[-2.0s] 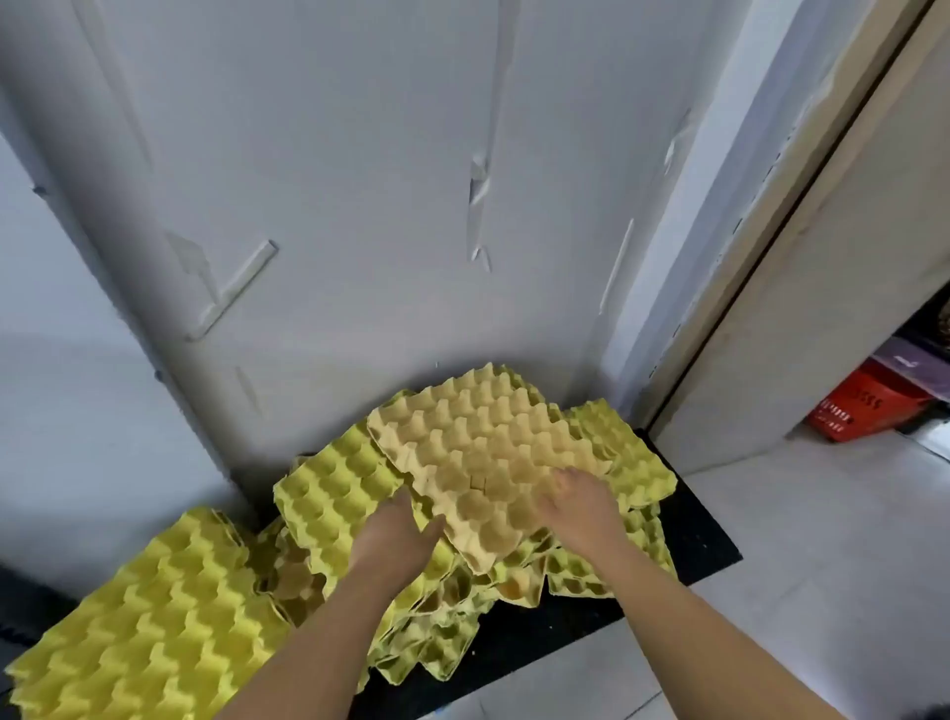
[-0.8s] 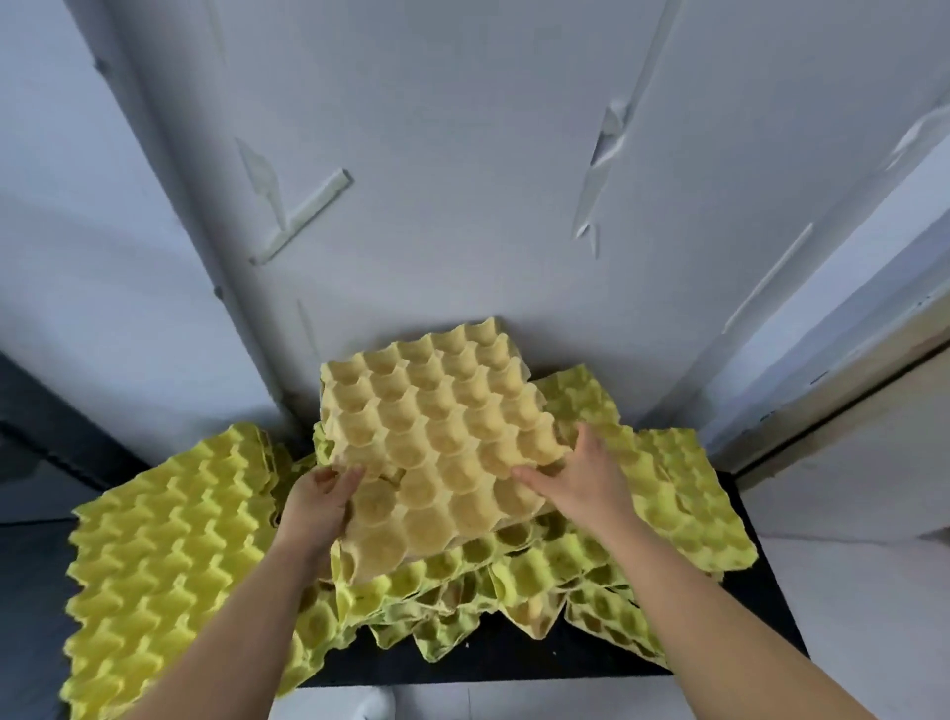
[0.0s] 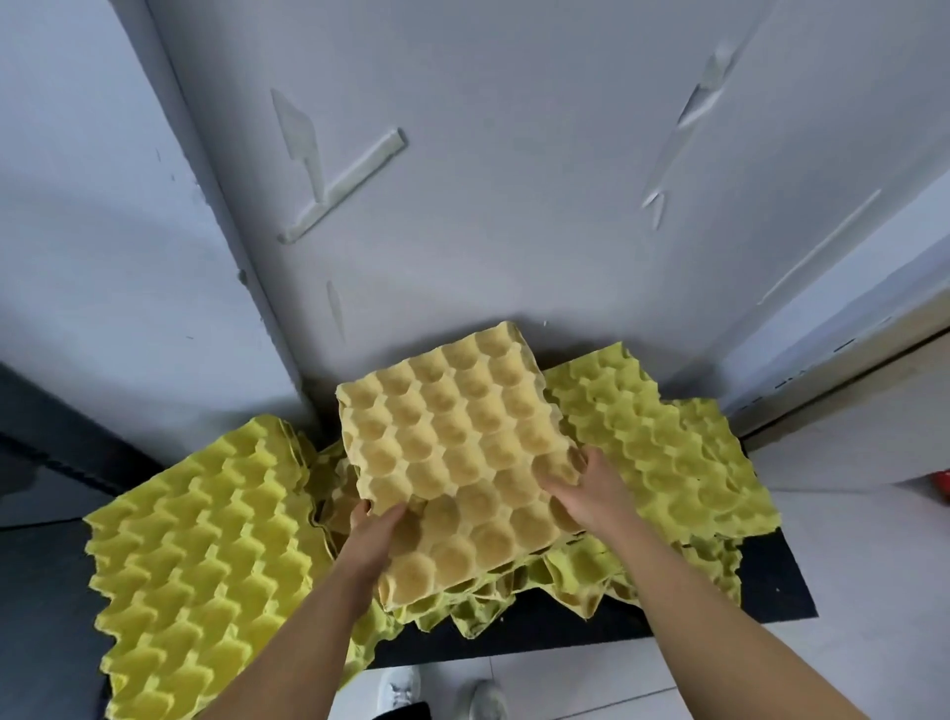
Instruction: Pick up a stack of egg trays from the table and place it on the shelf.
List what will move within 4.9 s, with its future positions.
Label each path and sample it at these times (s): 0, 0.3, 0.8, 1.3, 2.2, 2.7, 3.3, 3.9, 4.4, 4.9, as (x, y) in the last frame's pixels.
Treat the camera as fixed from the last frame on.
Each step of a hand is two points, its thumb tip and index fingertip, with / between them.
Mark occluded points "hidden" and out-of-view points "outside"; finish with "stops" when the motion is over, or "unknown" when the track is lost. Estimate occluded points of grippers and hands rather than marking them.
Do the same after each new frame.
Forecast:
tan-topped stack of egg trays: (453, 457) (457, 450) (466, 454) (47, 537) hidden hidden hidden hidden hidden hidden
left hand: (408, 500)/(370, 497) (398, 501)/(348, 486) (382, 535)/(325, 501) outside unknown
right hand: (531, 471)/(578, 445) (549, 459)/(571, 445) (589, 459)/(594, 455) (432, 470)/(432, 456) unknown

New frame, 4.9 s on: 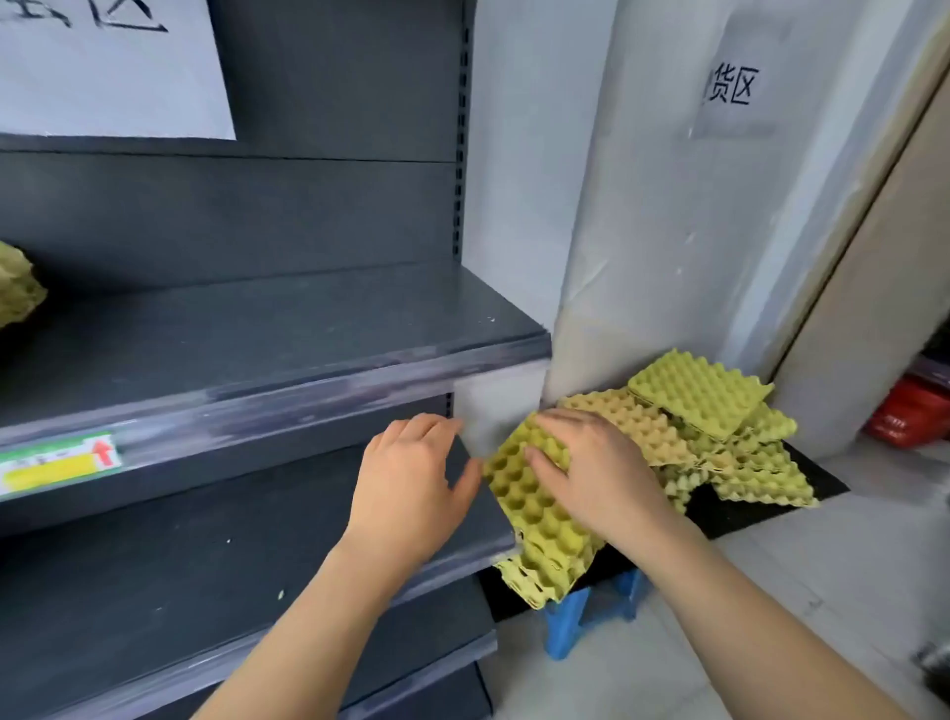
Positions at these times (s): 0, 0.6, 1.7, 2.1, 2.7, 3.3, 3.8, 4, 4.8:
yellow-green stack of egg trays: (698, 390) (698, 390) (698, 390) (691, 391) (696, 388) (701, 346) (695, 300) (677, 281) (262, 234)
left hand: (477, 461)/(458, 440) (687, 438)/(667, 426) (732, 408)/(702, 398) (727, 410)/(679, 404) (734, 403)/(682, 405) (748, 368)/(700, 372) (754, 344)/(711, 344) (741, 333)/(702, 332) (267, 325)/(157, 343)
right hand: (530, 451)/(542, 439) (742, 436)/(741, 432) (771, 384)/(769, 386) (744, 387)/(740, 372) (740, 380)/(732, 363) (763, 343)/(732, 329) (772, 311)/(713, 283) (748, 299)/(689, 266) (378, 264)/(350, 211)

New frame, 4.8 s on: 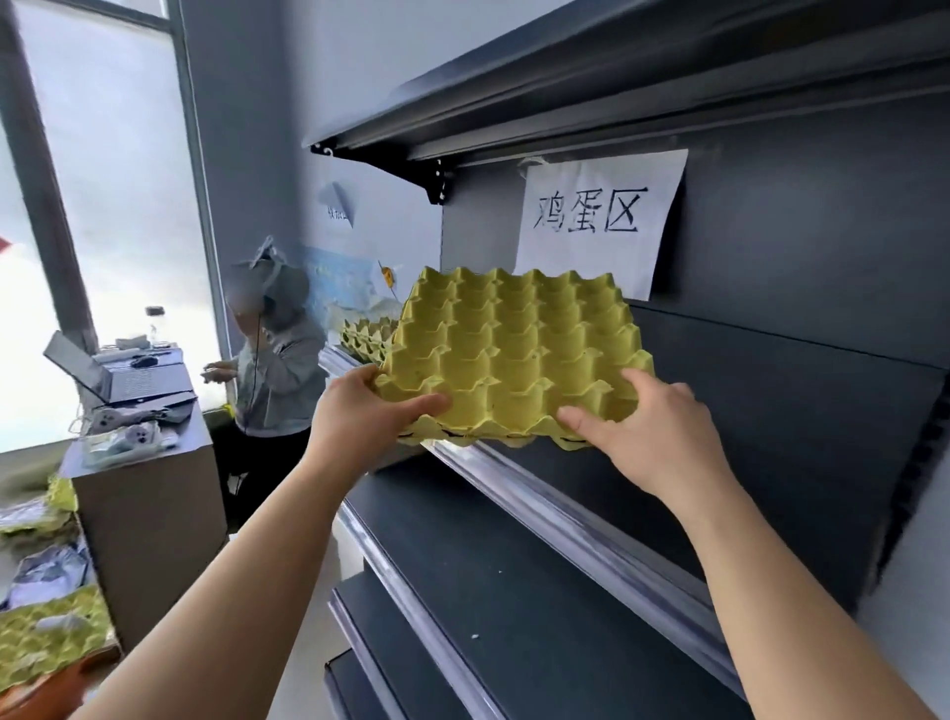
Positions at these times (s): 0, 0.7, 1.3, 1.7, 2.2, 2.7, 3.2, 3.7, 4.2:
yellow-green stack of egg trays: (512, 356) (403, 298) (404, 305) (393, 306) (367, 311) stops
left hand: (450, 403)/(415, 385) (361, 298)/(347, 316) (370, 300)/(356, 312) (366, 294)/(365, 303) (357, 351)/(379, 344) (442, 634)/(472, 622) outside outside outside
right hand: (559, 408)/(621, 367) (406, 311)/(469, 319) (394, 314)/(452, 320) (390, 313)/(439, 309) (376, 356)/(410, 344) (461, 682)/(522, 702) outside outside outside

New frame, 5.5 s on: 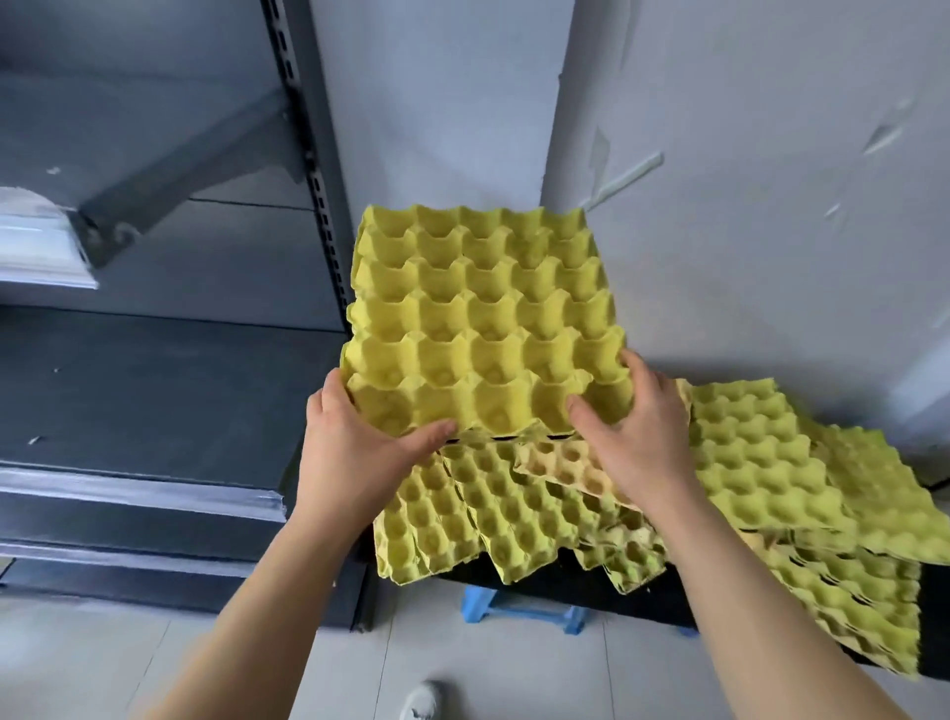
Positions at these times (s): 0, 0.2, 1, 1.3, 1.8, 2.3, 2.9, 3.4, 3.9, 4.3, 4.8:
yellow stack of egg trays: (482, 319) (479, 251) outside outside outside outside outside outside stops
left hand: (459, 424)/(364, 366) (443, 407)/(325, 325) unknown
right hand: (567, 396)/(623, 343) (602, 362)/(668, 294) unknown

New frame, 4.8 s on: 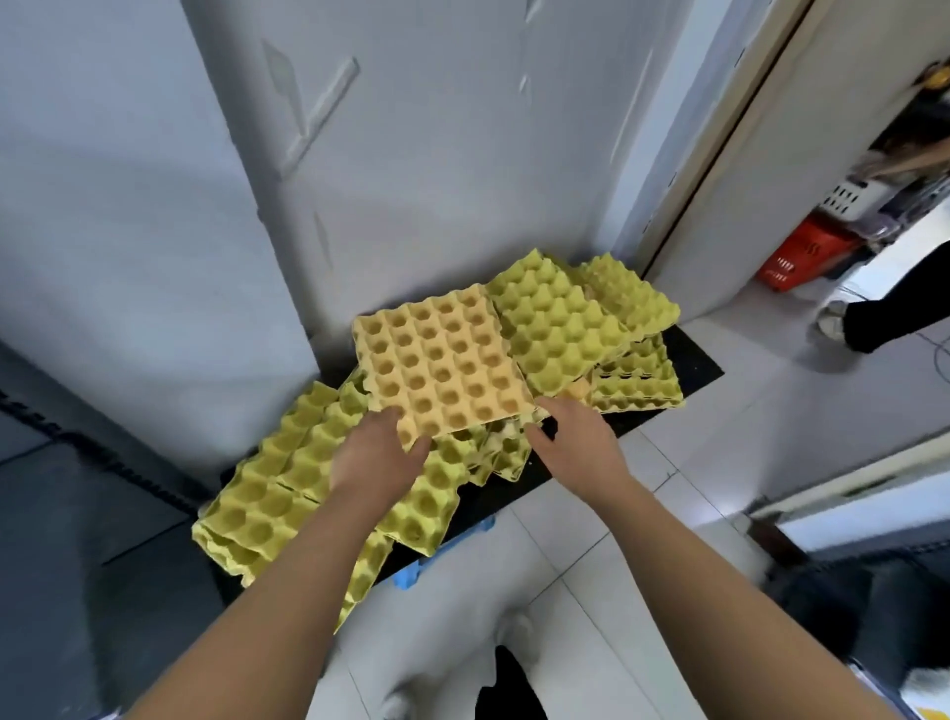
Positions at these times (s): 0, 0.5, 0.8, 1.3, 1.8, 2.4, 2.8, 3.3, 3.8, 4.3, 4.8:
tan stack of egg trays: (441, 364) (442, 362) (438, 368) (429, 342) (362, 305) outside hidden hidden hidden hidden hidden
left hand: (426, 427)/(398, 402) (426, 412)/(380, 400) (423, 411)/(372, 409) (423, 377)/(357, 370) (410, 380)/(281, 372) unknown
right hand: (528, 419)/(534, 394) (512, 385)/(520, 360) (498, 386)/(514, 358) (499, 347)/(512, 316) (508, 308)/(506, 266) (232, 365)/(202, 1) unknown

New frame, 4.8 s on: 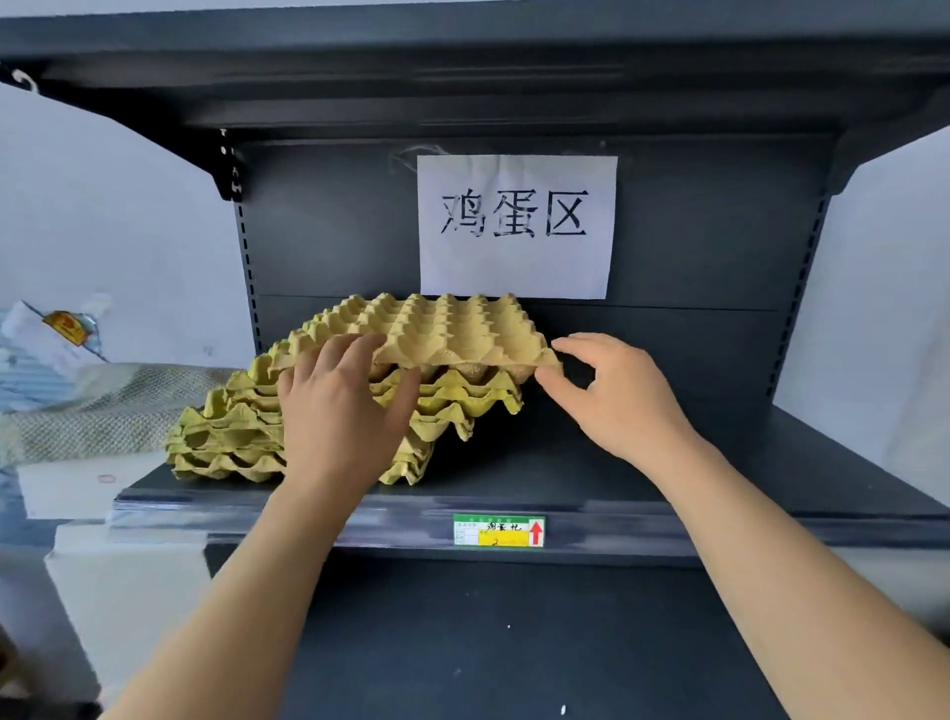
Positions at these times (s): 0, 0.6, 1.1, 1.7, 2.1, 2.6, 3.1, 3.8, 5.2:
yellow-green stack of egg trays: outside outside outside outside outside outside outside outside (756, 321)
left hand: (414, 367)/(380, 341) (932, 625)/(873, 583) outside outside outside outside outside outside (889, 388)/(731, 356)
right hand: (539, 366)/(548, 348) outside outside outside outside outside outside outside (947, 329)/(851, 304)

